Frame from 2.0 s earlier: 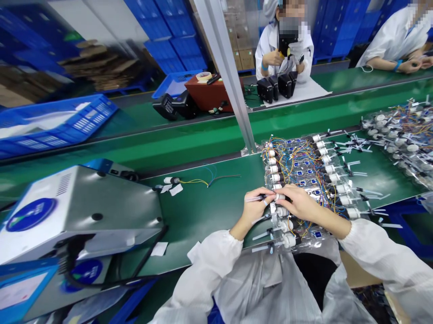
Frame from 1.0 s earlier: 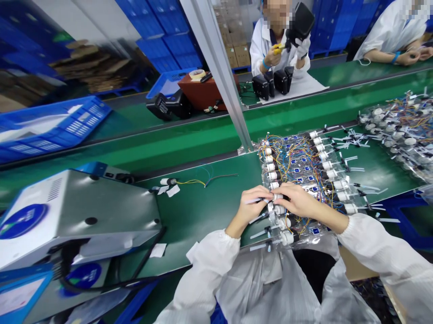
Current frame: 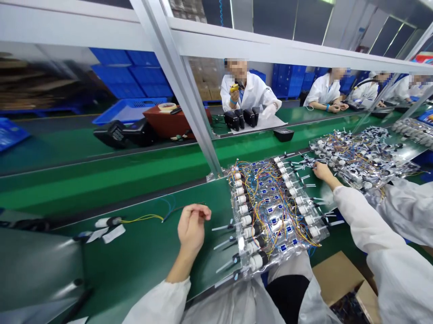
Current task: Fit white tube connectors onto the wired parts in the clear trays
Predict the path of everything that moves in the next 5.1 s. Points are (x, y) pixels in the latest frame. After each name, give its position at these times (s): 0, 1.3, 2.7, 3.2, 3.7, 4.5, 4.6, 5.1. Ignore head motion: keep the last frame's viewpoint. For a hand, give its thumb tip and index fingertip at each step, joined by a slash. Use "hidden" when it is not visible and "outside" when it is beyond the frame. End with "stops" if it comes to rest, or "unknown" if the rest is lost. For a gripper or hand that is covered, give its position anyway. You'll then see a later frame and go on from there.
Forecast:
white tube connector with black joint: (314, 166) (212, 194) (224, 206) (225, 208) (224, 207) (224, 209) (225, 208) (222, 216)
left hand: (200, 210)/(200, 213) (218, 188)/(219, 188) (235, 203)/(237, 203) (236, 206)/(238, 205) (234, 206)/(236, 202) (237, 208)/(238, 207) (237, 208)/(238, 206) (219, 198)/(228, 198)
right hand: (314, 170)/(314, 167) (243, 209)/(238, 212) (240, 205)/(235, 200) (239, 208)/(235, 204) (240, 208)/(234, 203) (240, 209)/(234, 205) (240, 211)/(234, 207) (310, 158)/(309, 159)

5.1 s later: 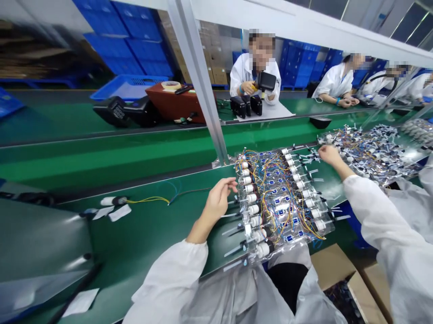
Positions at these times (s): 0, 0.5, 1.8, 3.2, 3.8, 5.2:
white tube connector with black joint: hidden (324, 152) (233, 182) (231, 191) stops
left hand: (228, 186)/(237, 187) (214, 180)/(218, 183) (244, 182)/(240, 182) (243, 187)/(241, 187) (242, 188)/(240, 187) (218, 187)/(210, 193)
right hand: (320, 152)/(319, 153) (324, 153)/(323, 154) (249, 186)/(245, 181) (245, 192)/(239, 188) (245, 192)/(239, 187) (249, 190)/(245, 185)

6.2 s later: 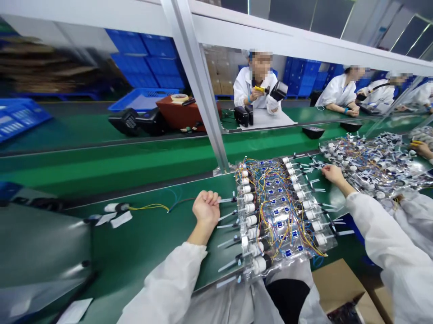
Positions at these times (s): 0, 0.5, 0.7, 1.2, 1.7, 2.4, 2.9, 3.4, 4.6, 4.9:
white tube connector with black joint: (321, 167) (270, 183) (246, 184) (229, 179) (225, 177) (229, 185) (231, 187) (232, 189) stops
left hand: (211, 196)/(204, 202) (259, 194)/(263, 175) (251, 189)/(256, 185) (234, 179)/(237, 178) (228, 176)/(229, 175) (239, 182)/(240, 180) (241, 184)/(241, 184) (241, 186)/(241, 186) stops
right hand: (322, 171)/(323, 173) (276, 185)/(275, 187) (252, 188)/(251, 190) (246, 189)/(242, 191) (246, 192)/(243, 192) (246, 185)/(241, 179) (244, 187)/(239, 180) (244, 189)/(237, 184) (244, 191)/(236, 186) (244, 189)/(240, 182)

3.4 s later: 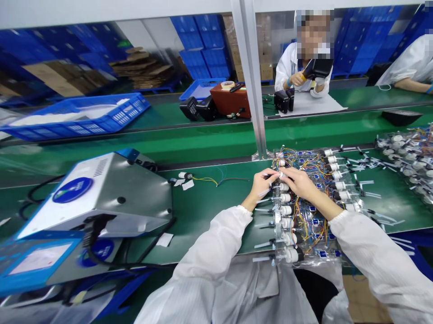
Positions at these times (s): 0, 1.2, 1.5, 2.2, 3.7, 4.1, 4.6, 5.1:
white tube connector with black joint: hidden hidden hidden (369, 160) (262, 146) (267, 155) (268, 161) (267, 164)
left hand: (279, 175)/(279, 175) (278, 178)/(280, 178) (280, 177)/(280, 175) (248, 160)/(250, 155) (262, 151)/(265, 144) (270, 160)/(273, 151) (274, 165)/(276, 156) (277, 165)/(278, 164)
right hand: (282, 178)/(275, 172) (281, 180)/(274, 174) (282, 178)/(279, 170) (371, 161)/(368, 160) (290, 161)/(289, 162) (280, 170)/(281, 163) (283, 171)/(279, 171) (283, 168)/(278, 163)

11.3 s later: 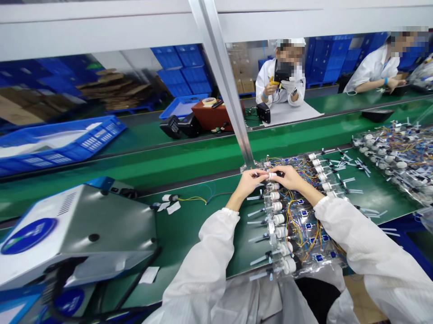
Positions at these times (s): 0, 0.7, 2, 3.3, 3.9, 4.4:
white tube connector with black joint: hidden hidden (344, 155) (257, 168) stops
left hand: (268, 176)/(267, 174) (267, 179)/(269, 172) (261, 166)/(262, 159) (265, 166)/(266, 166) stops
right hand: (270, 177)/(267, 174) (271, 175)/(271, 168) (340, 157)/(345, 155) (270, 170)/(268, 164) stops

